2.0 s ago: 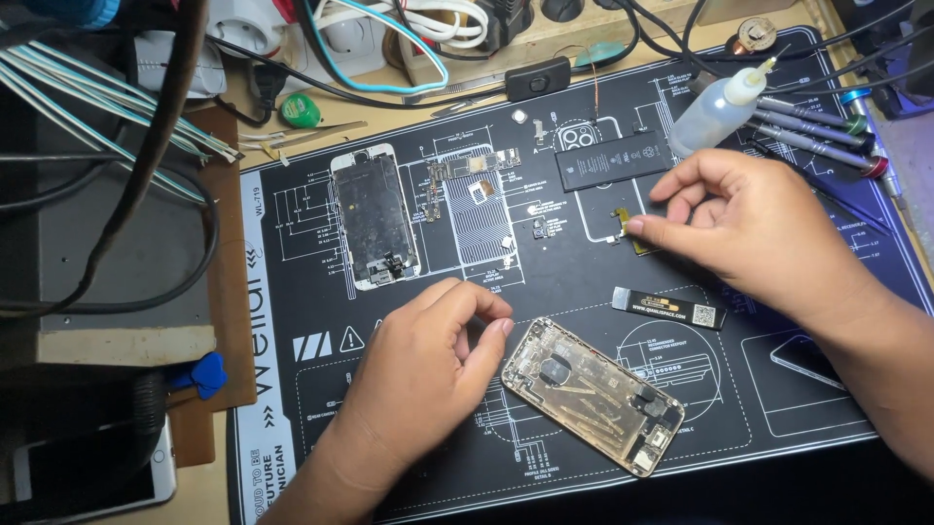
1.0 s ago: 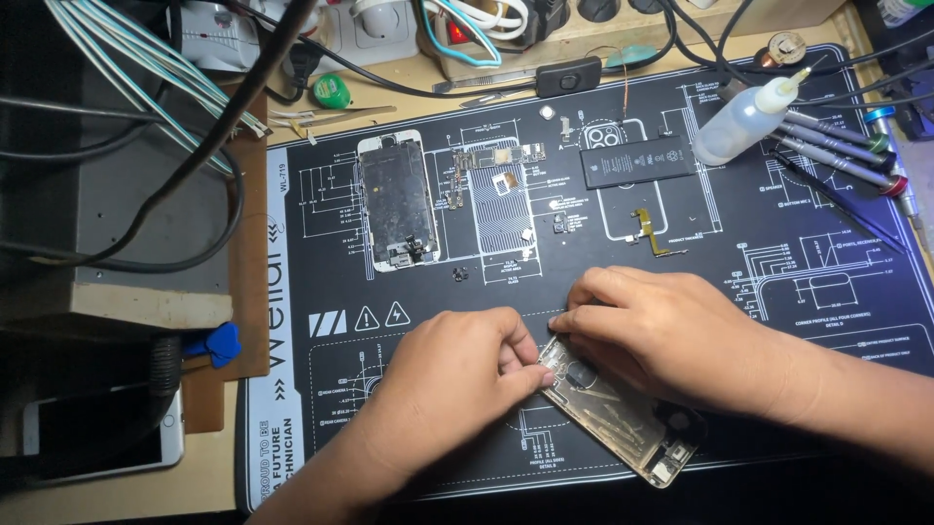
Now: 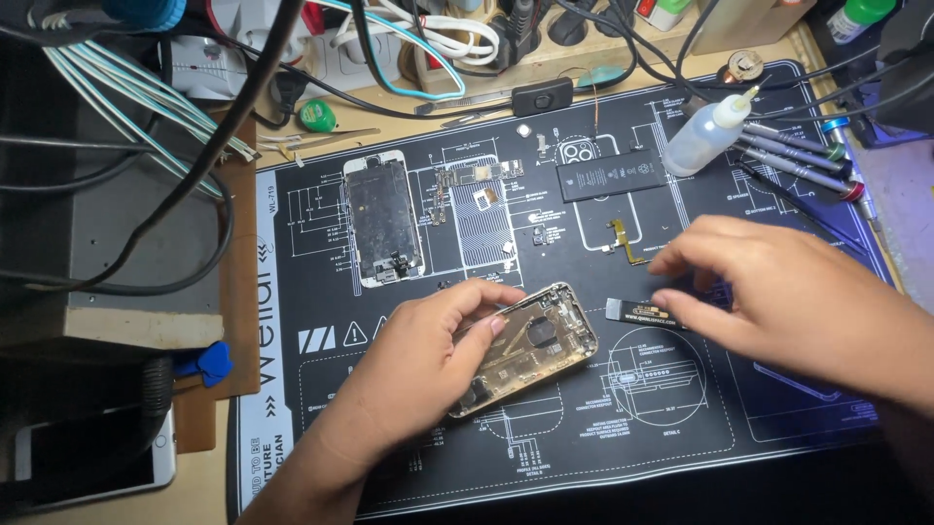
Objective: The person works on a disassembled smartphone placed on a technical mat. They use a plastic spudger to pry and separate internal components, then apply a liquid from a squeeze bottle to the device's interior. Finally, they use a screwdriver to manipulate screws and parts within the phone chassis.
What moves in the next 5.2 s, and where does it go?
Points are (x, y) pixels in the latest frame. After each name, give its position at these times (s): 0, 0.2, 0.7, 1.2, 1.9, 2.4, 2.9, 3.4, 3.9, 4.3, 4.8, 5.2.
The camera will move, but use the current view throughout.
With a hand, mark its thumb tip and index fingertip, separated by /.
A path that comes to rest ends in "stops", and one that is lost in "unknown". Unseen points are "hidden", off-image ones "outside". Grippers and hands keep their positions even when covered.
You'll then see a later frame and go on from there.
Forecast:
gold phone back housing: (522, 350) (539, 365) (548, 358) (553, 361) (556, 364) (561, 361) (547, 353) (546, 351) (542, 344) stops
flat black pry tool: (654, 314) (659, 313) (815, 293) (850, 258) stops
silver precision screwdriver with red cap: (795, 169) (795, 169) (795, 169) (795, 169) (800, 170) (809, 194) (679, 293) (608, 308) (610, 314) (619, 302) (641, 349) (622, 352)
left hand: (495, 323)/(525, 304) (517, 338)/(548, 321) (546, 340)/(556, 314) (556, 410)/(555, 323) (553, 405)/(542, 358) (553, 404)/(530, 367) (549, 396)/(534, 310) (534, 404)/(517, 313) (538, 400)/(520, 304) (540, 394)/(512, 303) stops
right hand: (657, 306)/(657, 292) (671, 327)/(672, 312) (810, 300)/(829, 288) (857, 201)/(886, 188) (818, 193)/(823, 177) (825, 221)/(829, 231) (692, 309)/(693, 324) (623, 329)/(606, 298) (626, 330)/(599, 292) (631, 322)/(608, 284) (596, 354)/(596, 332) (594, 360)/(595, 350)

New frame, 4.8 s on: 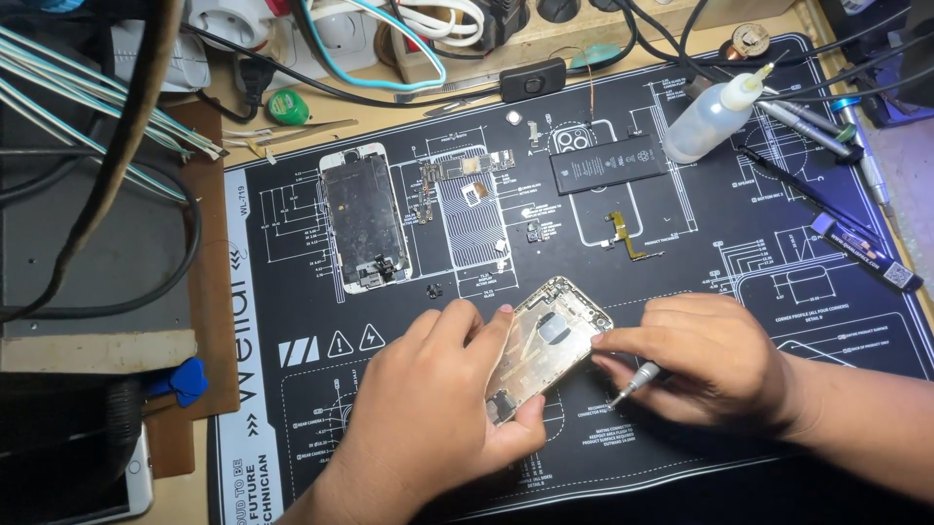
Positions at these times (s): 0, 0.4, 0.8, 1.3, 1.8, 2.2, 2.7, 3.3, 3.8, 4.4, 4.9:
silver precision screwdriver with red cap: (651, 370) (631, 370) (624, 369) (611, 368) (594, 374) (592, 381) (625, 381) (598, 389) (599, 390) (657, 329) (688, 232)
left hand: (537, 407)/(505, 308) (539, 409)/(507, 315) (536, 411)/(505, 325) (530, 412)/(516, 329) (527, 411)/(517, 333) (525, 408)/(510, 338) (524, 411)/(510, 337) (522, 401)/(509, 348) (528, 409)/(511, 334) (524, 411)/(509, 329) (518, 413)/(507, 338)
right hand: (598, 365)/(597, 342) (595, 370)/(596, 359) (598, 375)/(573, 353) (611, 375)/(596, 360) (614, 373)/(588, 341) (614, 369)/(597, 361) (640, 365)/(587, 358) (621, 368)/(598, 354) (619, 363)/(598, 357) (635, 340)/(619, 335) (676, 246)/(673, 233)

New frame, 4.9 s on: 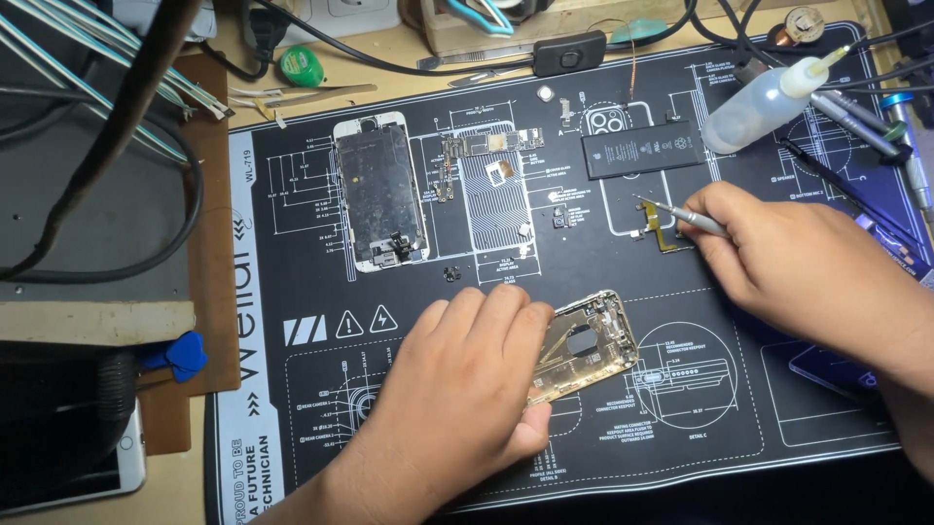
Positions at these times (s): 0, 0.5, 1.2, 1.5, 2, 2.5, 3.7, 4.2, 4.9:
gold phone back housing: (563, 351) (565, 354) (566, 354) (567, 358) (552, 341) (546, 344) (550, 355) stops
silver precision screwdriver with red cap: (715, 227) (716, 214) (757, 237) (741, 261) (715, 287) (707, 294) (641, 333) stops
left hand: (537, 407)/(532, 329) (534, 406)/(533, 328) (554, 412)/(541, 317) (560, 410)/(555, 297) (542, 380)/(560, 278) (550, 392)/(542, 279) (562, 415)/(534, 296) stops
right hand: (706, 241)/(703, 227) (708, 229)/(703, 221) (721, 237)/(706, 234) (705, 256)/(693, 258) (686, 296)/(672, 281) (693, 306)/(662, 281) (643, 339)/(611, 295) stops

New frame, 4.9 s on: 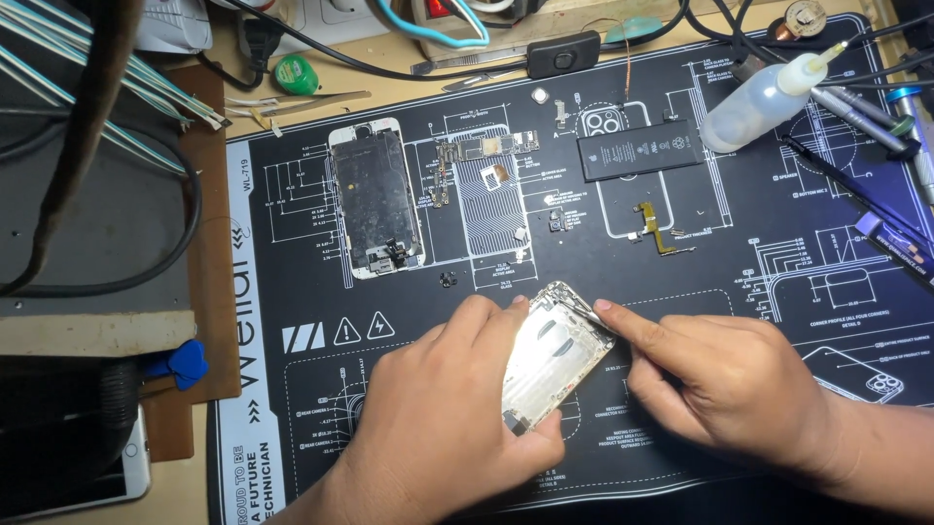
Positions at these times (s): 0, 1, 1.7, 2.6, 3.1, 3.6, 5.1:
silver precision screwdriver with red cap: (635, 341) (606, 343) (607, 344) (625, 342) (620, 332) (624, 324) (728, 253)
left hand: (553, 422)/(527, 300) (561, 426)/(525, 309) (563, 438)/(528, 318) (564, 435)/(528, 310) (548, 425)/(525, 308) (549, 400)/(526, 287) (550, 405)/(524, 288)
right hand: (639, 351)/(607, 306) (619, 367)/(598, 314) (616, 356)/(597, 315) (621, 341)/(610, 314) (616, 336)/(606, 310) (621, 327)/(608, 294) (728, 260)/(713, 226)

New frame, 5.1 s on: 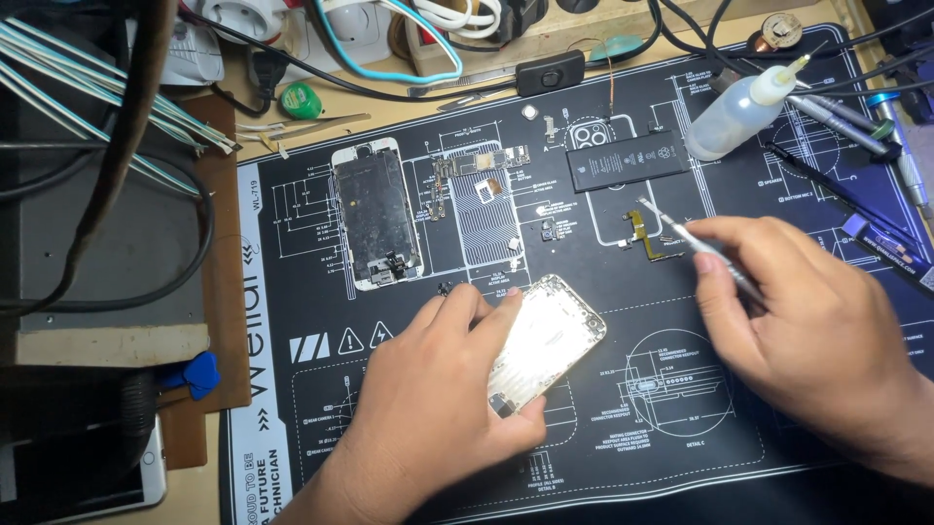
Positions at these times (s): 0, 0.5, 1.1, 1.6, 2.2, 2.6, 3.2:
silver precision screwdriver with red cap: (711, 257) (740, 226) hidden hidden (597, 347) (602, 347) (604, 348)
right hand: (710, 264)/(696, 231) (760, 240)/(732, 195) (750, 260)/(716, 181) (752, 275)/(724, 185) (615, 348)/(580, 314) (616, 363)/(585, 313) (617, 361)/(584, 311)

